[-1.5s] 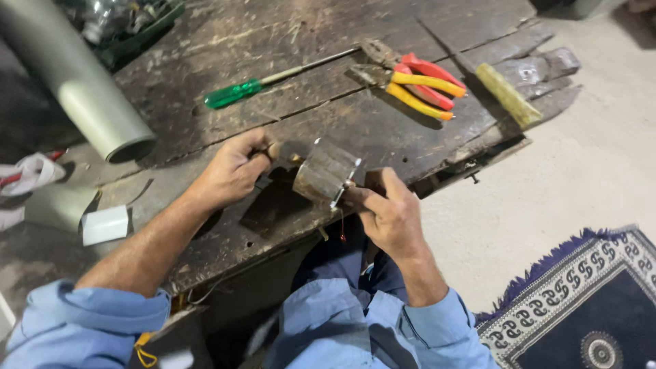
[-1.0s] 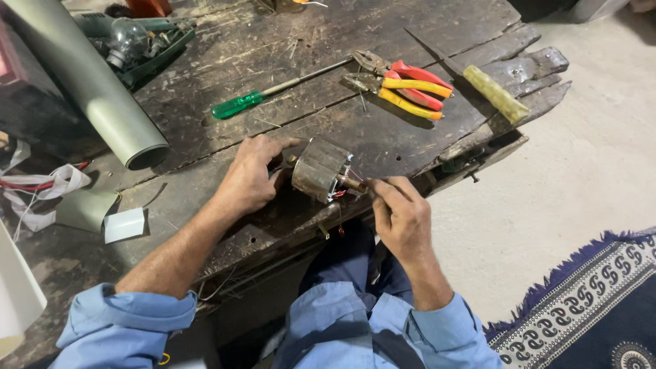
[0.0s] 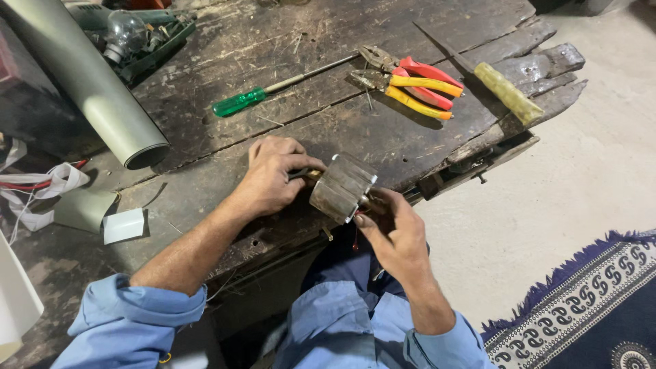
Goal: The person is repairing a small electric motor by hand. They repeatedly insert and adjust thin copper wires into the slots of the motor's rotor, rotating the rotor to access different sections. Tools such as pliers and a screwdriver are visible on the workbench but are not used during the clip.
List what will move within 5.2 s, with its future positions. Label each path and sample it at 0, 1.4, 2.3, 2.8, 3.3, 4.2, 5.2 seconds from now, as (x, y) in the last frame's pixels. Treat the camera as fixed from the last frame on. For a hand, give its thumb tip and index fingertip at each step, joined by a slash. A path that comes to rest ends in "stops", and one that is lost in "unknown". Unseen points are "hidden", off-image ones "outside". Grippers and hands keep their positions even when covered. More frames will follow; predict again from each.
cylindrical metal motor core with rod: (342, 189) (347, 184) (356, 178) (360, 175) (364, 182) (417, 189) (351, 170)
thin copper wire: (356, 238) hidden hidden (401, 238) stops
left hand: (300, 186)/(320, 170) (356, 217)/(353, 158) (363, 232)/(343, 150) (274, 224)/(243, 186) (257, 233)/(218, 208) (261, 230)/(226, 202) (261, 229)/(227, 202)
right hand: (359, 219)/(373, 192) (372, 211)/(380, 231) (378, 254)/(429, 192) (368, 208)/(363, 135) (389, 211)/(353, 147) (451, 232)/(432, 130) (348, 202)/(360, 133)

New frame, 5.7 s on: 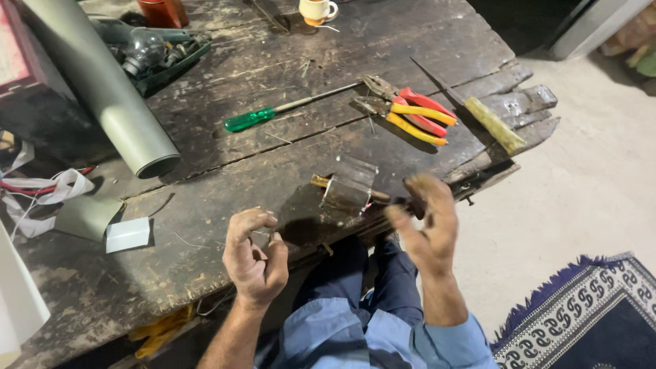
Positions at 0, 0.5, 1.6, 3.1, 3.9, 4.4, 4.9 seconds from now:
cylindrical metal motor core with rod: (350, 186) (350, 186) (350, 186) (343, 187) (345, 188) (337, 184) (333, 183)
thin copper wire: hidden hidden (375, 222) (372, 204) (365, 235) (358, 234) (372, 192)
left hand: (271, 238)/(267, 220) (390, 279)/(418, 251) (336, 214)/(345, 236) (319, 159)/(314, 146) (302, 174)/(297, 165) (297, 190)/(306, 169) (305, 184)/(313, 161)
right hand: (388, 211)/(418, 178) (392, 274)/(393, 261) (380, 244)/(379, 228) (373, 218)/(379, 211) (381, 217)/(369, 203) (381, 213)/(370, 194) (396, 214)/(386, 195)

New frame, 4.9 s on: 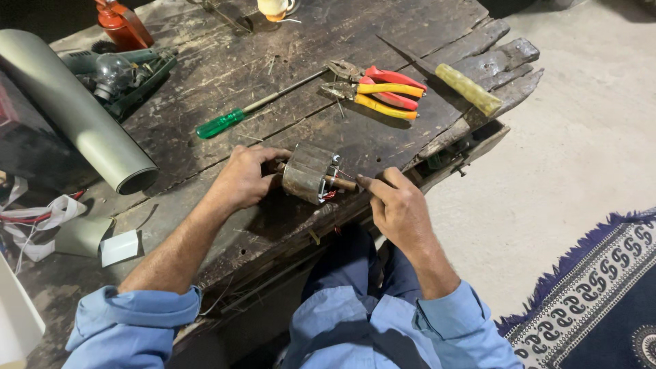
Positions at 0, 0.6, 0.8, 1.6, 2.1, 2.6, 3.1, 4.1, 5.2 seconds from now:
cylindrical metal motor core with rod: (311, 173) (310, 176) (309, 176) (308, 186) (319, 188) (323, 190) (325, 190) (328, 185) (351, 195)
thin copper wire: (346, 176) hidden hidden (330, 231) (339, 232) (339, 232) hidden hidden hidden
left hand: (284, 178)/(289, 155) (268, 183)/(278, 159) (270, 185)/(275, 162) (282, 181)/(289, 168) (289, 183)/(298, 171) (287, 192)/(298, 175) (326, 229)/(357, 168) (316, 212)/(354, 135) (259, 231)/(235, 196)
right hand: (376, 195)/(362, 177) (372, 194)/(353, 174) (366, 186)/(356, 178) (379, 226)/(378, 206) (340, 209)/(353, 188) (348, 207)/(376, 218) (351, 206)/(371, 213) (411, 272)/(429, 239) (337, 229)/(358, 175)

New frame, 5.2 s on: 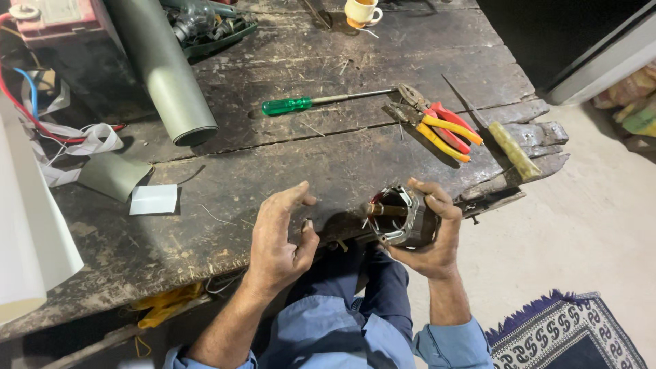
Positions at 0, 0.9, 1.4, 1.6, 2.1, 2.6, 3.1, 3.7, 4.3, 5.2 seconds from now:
cylindrical metal motor core with rod: (403, 216) (394, 210) (390, 207) (393, 209) (393, 211) (392, 202) (375, 188) (376, 188) (368, 191) (374, 187)
thin copper wire: hidden (412, 263) (413, 262) (413, 262) (414, 262) (412, 260) hidden hidden hidden (370, 235)
left hand: (307, 225)/(305, 186) (348, 204)/(356, 193) (348, 205)/(352, 191) (348, 206)/(352, 191) (350, 210)/(347, 192) (345, 194)/(353, 179) (357, 198)/(351, 142) (372, 220)/(384, 157) (364, 221)/(376, 161) (403, 289)/(390, 283)
right hand: (377, 245)/(429, 202) (392, 243)/(395, 181) (392, 242)/(390, 178) (387, 242)/(392, 181) (382, 243)/(397, 186) (385, 236)/(396, 176) (367, 215)/(407, 164) (399, 231)/(393, 230) (390, 289)/(402, 313) (460, 296)/(467, 297)

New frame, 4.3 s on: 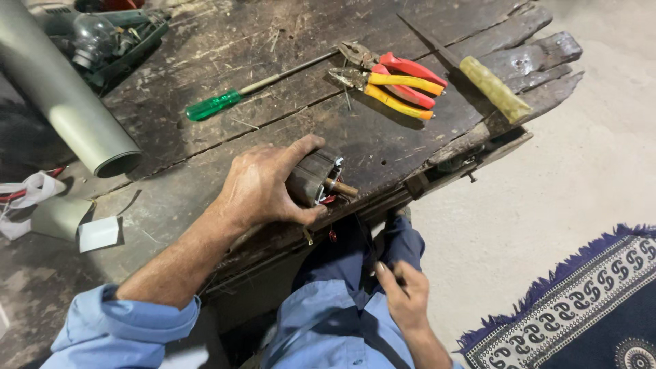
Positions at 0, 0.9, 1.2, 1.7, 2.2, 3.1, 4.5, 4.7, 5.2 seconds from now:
thin copper wire: hidden (320, 233) (321, 229) (332, 242) (334, 224) (320, 220) (318, 229) stops
left hand: (316, 211)/(316, 142) (370, 276)/(358, 271) (312, 222)/(316, 240) (298, 219)/(308, 225) (295, 151)/(285, 116) (289, 144)/(286, 121) (268, 156)/(258, 149) (271, 166)/(275, 153) (272, 169)/(289, 141)
right hand: (381, 268)/(397, 290) (434, 276)/(441, 276) (345, 219)/(343, 212) (353, 240)/(355, 232) (356, 229)/(361, 228) (341, 223)/(342, 213) (355, 212)/(333, 193) (348, 206)/(329, 190) (373, 200)/(361, 184)

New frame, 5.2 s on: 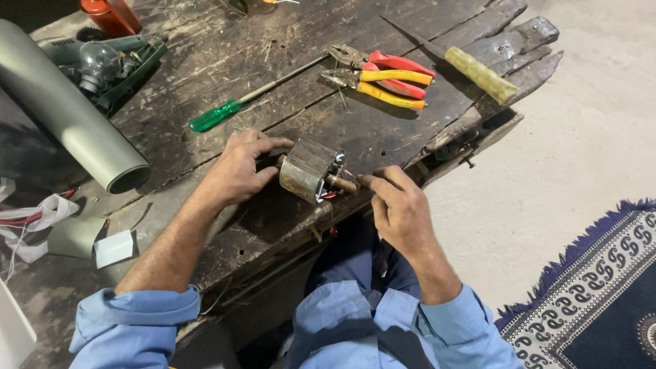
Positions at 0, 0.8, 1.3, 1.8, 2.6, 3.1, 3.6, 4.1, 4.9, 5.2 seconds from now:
cylindrical metal motor core with rod: (311, 171) (328, 181) (366, 187) (368, 185) (327, 174) (320, 168) (315, 175) stops
thin copper wire: (332, 220) (337, 239) (337, 239) (337, 239) hidden hidden hidden (349, 229) (334, 225) (332, 230)
left hand: (276, 173)/(289, 145) (295, 184)/(302, 169) (315, 193)/(327, 179) (315, 199)/(326, 182) (343, 211)/(352, 171) (338, 212)/(350, 176) (346, 216)/(348, 170) (388, 278)/(375, 270) (316, 215)/(320, 214) (287, 151)/(271, 122)
right hand: (377, 192)/(364, 176) (368, 216)/(374, 185) (409, 204)/(412, 185) (410, 199)/(412, 206) (370, 200)/(370, 208) (371, 242)/(377, 265) (420, 302)/(417, 311) (428, 264)/(428, 259) (351, 234)/(351, 226) (349, 228)/(351, 220)

